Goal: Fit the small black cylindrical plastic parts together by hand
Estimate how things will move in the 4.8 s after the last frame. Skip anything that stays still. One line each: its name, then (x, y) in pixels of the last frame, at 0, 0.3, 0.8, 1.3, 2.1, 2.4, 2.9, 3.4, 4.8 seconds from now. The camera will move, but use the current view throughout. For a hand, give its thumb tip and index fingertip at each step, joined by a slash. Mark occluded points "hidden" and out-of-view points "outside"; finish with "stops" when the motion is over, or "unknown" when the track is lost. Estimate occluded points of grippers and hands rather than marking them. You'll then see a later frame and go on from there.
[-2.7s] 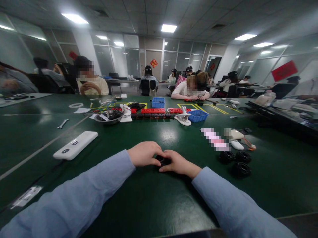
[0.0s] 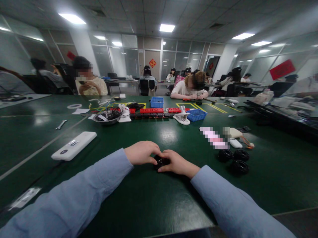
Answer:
left hand: (156, 164)/(164, 158) (156, 165)/(164, 158) (158, 164)/(162, 157) (170, 156)/(153, 152) (157, 164)/(163, 159) stops

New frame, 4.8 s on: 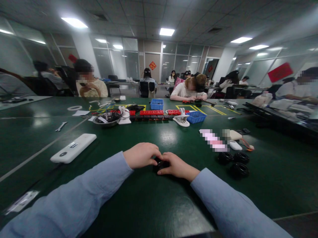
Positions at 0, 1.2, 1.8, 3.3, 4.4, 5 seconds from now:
black cylindrical plastic housing: (160, 167) (160, 166) (160, 167) (160, 170) (161, 177) (162, 173)
black cylindrical plastic insert: (158, 162) (158, 161) (158, 162) (158, 164) (159, 172) (160, 169)
left hand: (156, 165)/(163, 161) (156, 165)/(163, 160) (156, 166)/(164, 160) (156, 159)/(157, 153) (158, 179)/(163, 166) (164, 175)/(156, 167)
right hand: (157, 175)/(155, 164) (157, 175)/(155, 164) (158, 175)/(156, 165) (155, 177)/(161, 171) (157, 186)/(163, 180) (157, 181)/(163, 177)

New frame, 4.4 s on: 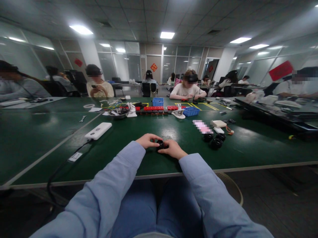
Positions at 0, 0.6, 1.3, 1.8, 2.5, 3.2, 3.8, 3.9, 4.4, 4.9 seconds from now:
black cylindrical plastic housing: (161, 147) (162, 145) (161, 144) (159, 140) stops
black cylindrical plastic insert: (160, 143) (161, 141) (159, 140) (157, 136) stops
left hand: (159, 146)/(162, 140) (163, 143)/(158, 140) (161, 140)/(162, 136) (157, 140)/(161, 134) (163, 140)/(156, 135) (158, 140)/(163, 136) stops
right hand: (158, 152)/(162, 149) (159, 149)/(163, 148) (158, 148)/(162, 145) (157, 144)/(159, 142) (158, 144)/(160, 143) (158, 145)/(157, 141) stops

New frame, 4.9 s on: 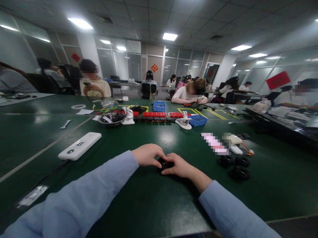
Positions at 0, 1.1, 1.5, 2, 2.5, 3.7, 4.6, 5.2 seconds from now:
left hand: (161, 168)/(168, 161) (171, 155)/(156, 158) (164, 163)/(164, 156) (160, 168)/(168, 162) (159, 168)/(169, 162) (174, 160)/(159, 161) (160, 163)/(168, 159) (160, 165)/(167, 162)

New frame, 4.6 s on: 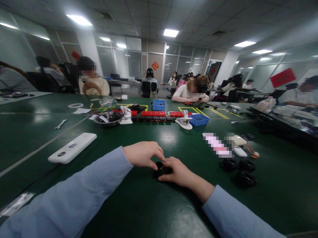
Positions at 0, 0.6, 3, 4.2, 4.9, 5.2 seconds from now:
left hand: (156, 169)/(166, 164) (157, 170)/(164, 167) (171, 167)/(174, 161) (159, 174)/(167, 168) (152, 181)/(160, 154) (160, 184)/(161, 166)
right hand: (159, 181)/(159, 171) (159, 181)/(157, 170) (160, 180)/(159, 172) (160, 181)/(157, 170) (159, 179)/(157, 156) (157, 177)/(155, 165)

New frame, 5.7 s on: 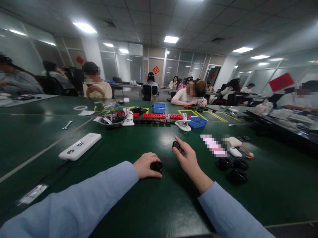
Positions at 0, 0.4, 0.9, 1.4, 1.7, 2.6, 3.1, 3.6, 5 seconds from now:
black cylindrical plastic housing: (157, 167) (156, 163) (155, 161) (154, 160) (155, 160) (154, 160) (154, 162) (155, 162) (240, 214)
black cylindrical plastic insert: (176, 145) (178, 147) (176, 150) (175, 157) (172, 160) (171, 162) stops
left hand: (162, 178)/(161, 166) (161, 173)/(158, 163) (160, 168)/(155, 160) (160, 168)/(155, 160) (160, 168)/(155, 160) (159, 169)/(158, 156) (157, 170)/(152, 150) unknown
right hand: (174, 148)/(173, 139) (174, 150)/(178, 144) (173, 153)/(173, 145) (172, 161)/(171, 155) (170, 165)/(168, 154) (171, 151)/(172, 147) (153, 162)/(152, 156) (152, 162)/(152, 158) (237, 207)/(229, 198)

